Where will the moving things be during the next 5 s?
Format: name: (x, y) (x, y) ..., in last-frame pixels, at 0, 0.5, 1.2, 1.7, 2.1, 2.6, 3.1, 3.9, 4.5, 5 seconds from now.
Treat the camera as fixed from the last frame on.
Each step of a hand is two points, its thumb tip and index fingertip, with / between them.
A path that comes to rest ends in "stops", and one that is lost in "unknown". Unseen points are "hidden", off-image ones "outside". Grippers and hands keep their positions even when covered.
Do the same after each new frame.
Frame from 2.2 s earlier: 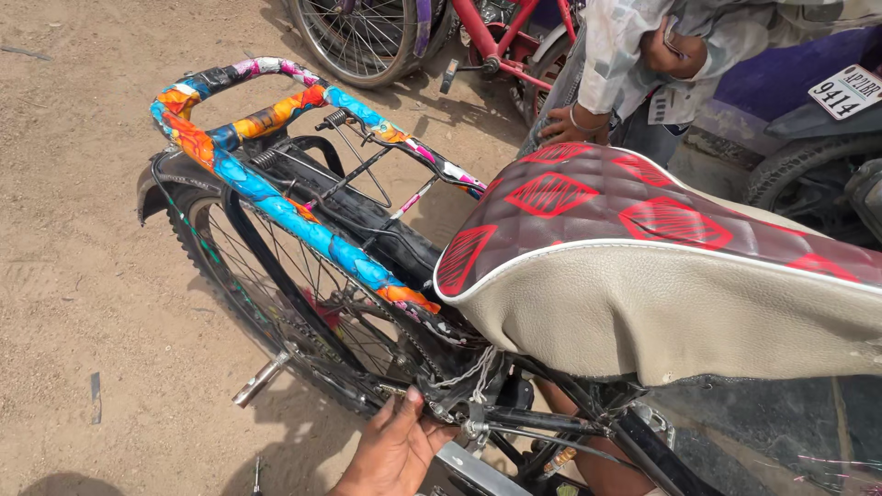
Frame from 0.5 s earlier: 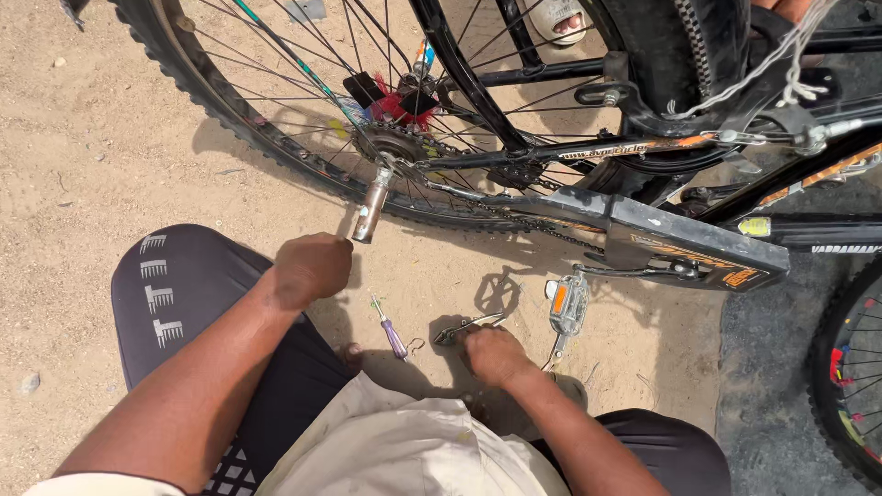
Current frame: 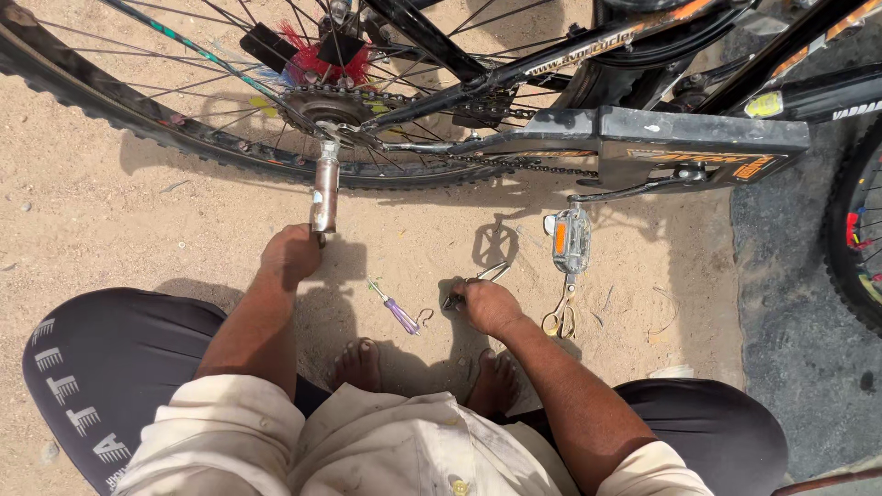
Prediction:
silver slip-joint pliers: (478, 281) (478, 281) (478, 281) (478, 281) (478, 281) (482, 288) (415, 236) (435, 232) (455, 239) (476, 247)
small metal clamp: hidden hidden hidden hidden hidden hidden (511, 286) (423, 277) (490, 223) (530, 198)
left hand: (317, 242)/(314, 250) (316, 238)/(307, 238) (441, 302)/(443, 302) (450, 293)/(451, 293) (464, 298)/(453, 284) (467, 311)/(450, 299) (402, 253)/(393, 246) (427, 267)/(425, 262) (482, 232)/(486, 215) (526, 214)/(527, 185)
right hand: (470, 308)/(457, 293) (457, 316)/(458, 298) (487, 322)/(497, 307) (507, 312)/(508, 299) (488, 307)/(486, 291) (484, 314)/(477, 307) (511, 287)/(511, 283) (444, 307)/(436, 290) (494, 236)/(490, 211) (536, 217)/(537, 185)

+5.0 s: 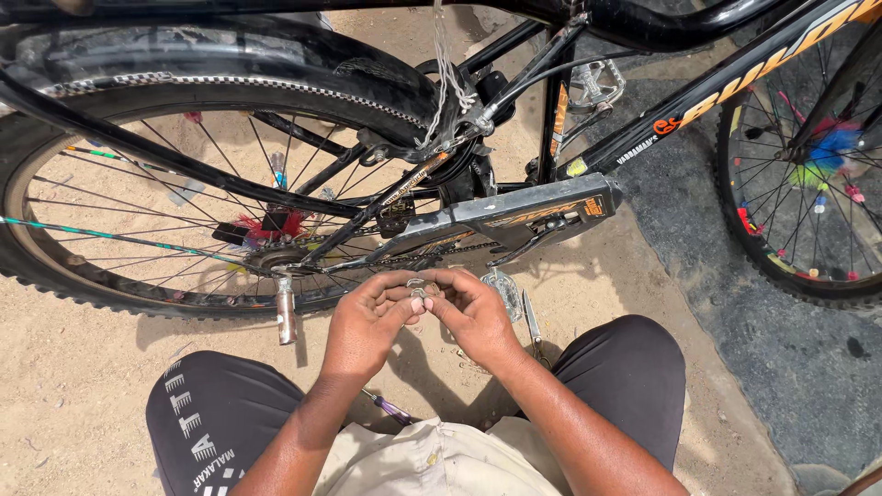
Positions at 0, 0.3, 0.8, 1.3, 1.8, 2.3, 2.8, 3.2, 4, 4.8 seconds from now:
small metal clamp: (418, 289) (437, 259) (428, 192) hidden hidden hidden hidden hidden hidden hidden
left hand: (415, 303)/(412, 280) (430, 282)/(417, 250) (420, 185)/(407, 168) (424, 191)/(407, 182) (426, 187)/(410, 181) (426, 183)/(411, 175) (428, 184)/(408, 180) (429, 185)/(411, 180) stops
right hand: (427, 302)/(422, 277) (446, 263)/(446, 245) (453, 178)/(453, 171) (449, 179)/(442, 171) (448, 185)/(443, 171) (443, 190)/(451, 180) (451, 183)/(452, 170) (446, 179)/(441, 166) (439, 181)/(461, 168) (442, 172)/(440, 171)

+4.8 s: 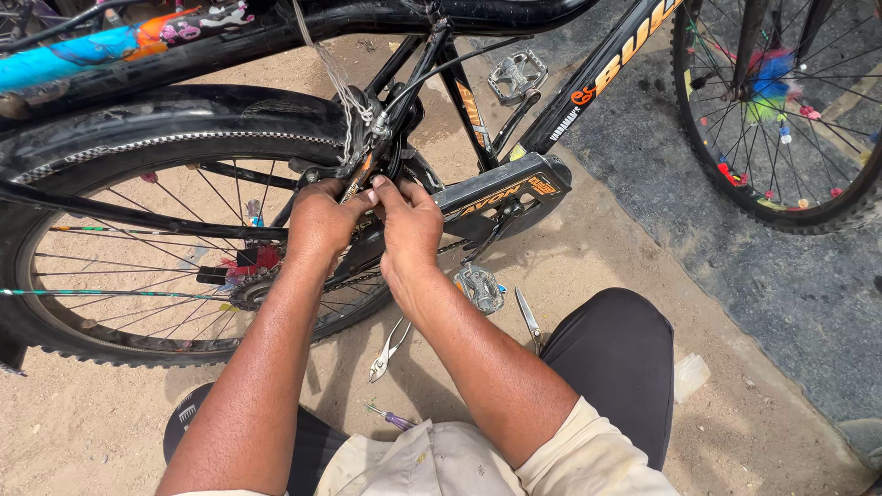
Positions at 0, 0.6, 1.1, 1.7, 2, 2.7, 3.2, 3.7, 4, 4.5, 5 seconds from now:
left hand: (376, 196)/(362, 195) (369, 193)/(362, 187) (351, 186)/(352, 182) (353, 188)/(358, 177) (348, 185)/(357, 178) (350, 185)/(360, 177) (358, 195)/(360, 178) (363, 190)/(357, 185) (365, 189)/(354, 182) (370, 191)/(355, 197) (366, 192)/(355, 194)
right hand: (380, 180)/(380, 180) (378, 180)/(380, 176) (379, 181)/(378, 176) (378, 178)/(389, 188) (376, 175)/(389, 181) (375, 181)/(376, 185) (378, 179)/(383, 173) (391, 178)/(385, 174) (400, 178)/(383, 174) (375, 185)/(380, 183) (373, 185)/(384, 191)

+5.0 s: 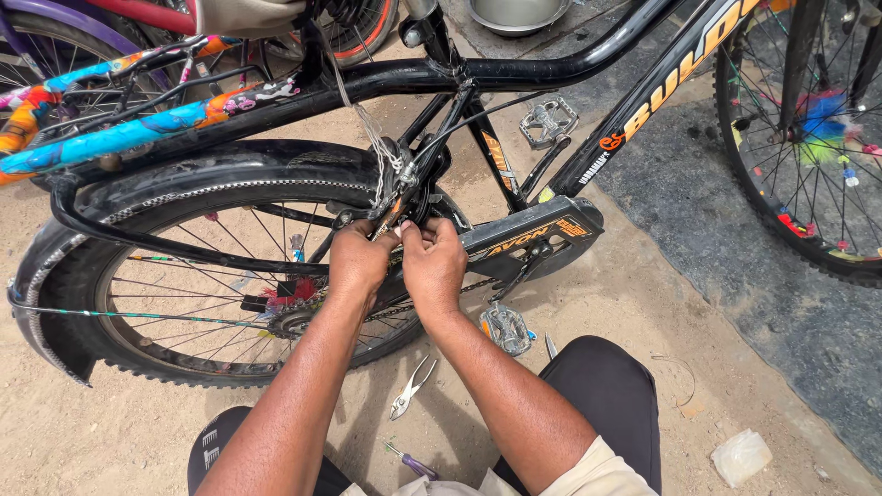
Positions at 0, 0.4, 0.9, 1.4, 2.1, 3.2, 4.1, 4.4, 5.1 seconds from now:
left hand: (400, 229)/(389, 230) (399, 231)/(394, 230) (402, 230)/(394, 231) (398, 223)/(378, 226) (394, 221)/(370, 229) (390, 227)/(370, 226) (389, 228)/(369, 222) stops

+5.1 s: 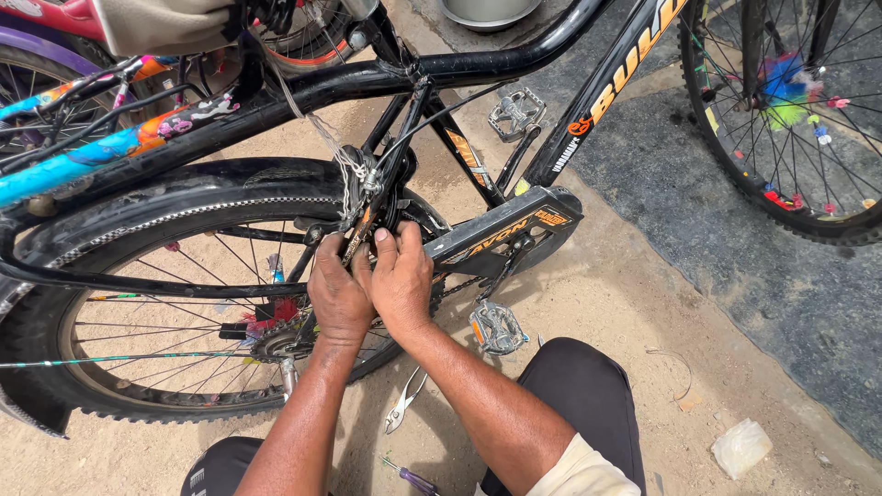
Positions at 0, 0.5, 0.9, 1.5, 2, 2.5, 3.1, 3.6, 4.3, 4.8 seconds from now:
silver slip-joint pliers: (404, 402) (404, 402) (404, 402) (404, 402) (404, 402) (404, 402) (404, 402) (408, 385) (412, 369) (436, 382)
small metal clamp: hidden hidden hidden hidden hidden hidden (418, 263) (396, 378) (372, 383) (381, 368)
left hand: (363, 246)/(335, 233) (370, 246)/(335, 232) (374, 246)/(336, 231) (370, 241)/(336, 232) (368, 236)/(330, 232) (365, 240)/(337, 236) (376, 300)/(355, 283) (375, 385)/(380, 386) (368, 392)/(374, 388) (376, 378)/(384, 376)
right hand: (380, 231)/(388, 238) (384, 233)/(388, 239) (385, 231)/(392, 232) (381, 236)/(390, 237) (382, 237)/(392, 238) (395, 244)/(403, 222) (421, 276)/(436, 270) (402, 365)/(397, 369) (395, 409)/(395, 405) (447, 397)/(454, 389)

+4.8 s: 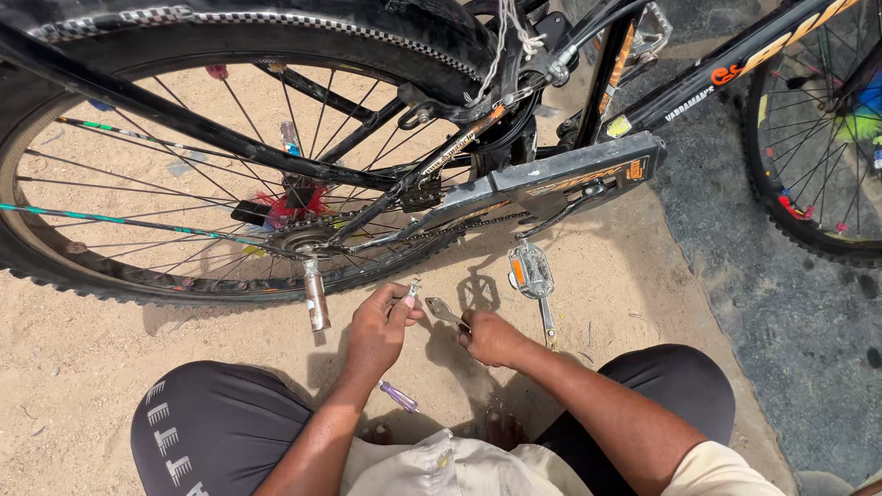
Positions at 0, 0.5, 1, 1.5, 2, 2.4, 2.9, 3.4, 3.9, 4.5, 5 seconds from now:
silver slip-joint pliers: (452, 318) (476, 325) (478, 307) (478, 310) (485, 310) (485, 304) (488, 308) (485, 306) (493, 303) (432, 341) (426, 371)
small metal clamp: (413, 289) (425, 277) (446, 288) (453, 295) (456, 295) (451, 295) (452, 300) (454, 300) (458, 301) (433, 278) (465, 277)
left hand: (408, 298)/(414, 298) (419, 288)/(426, 291) (441, 296)/(448, 298) (448, 304)/(451, 306) (464, 308)/(454, 318) (457, 303)/(451, 312) (457, 310)/(448, 319) (457, 313)/(448, 320) (461, 316)/(449, 324) (428, 288)/(434, 289) (446, 300)/(448, 286)
right hand: (458, 336)/(464, 329) (480, 352)/(478, 355) (501, 330)/(493, 307) (486, 324)/(491, 317) (489, 316)/(497, 312) (494, 319)/(493, 294) (493, 314)/(506, 310) (491, 321)/(494, 283) (498, 310)/(510, 306) (441, 348)/(445, 322) (470, 289)/(474, 264)

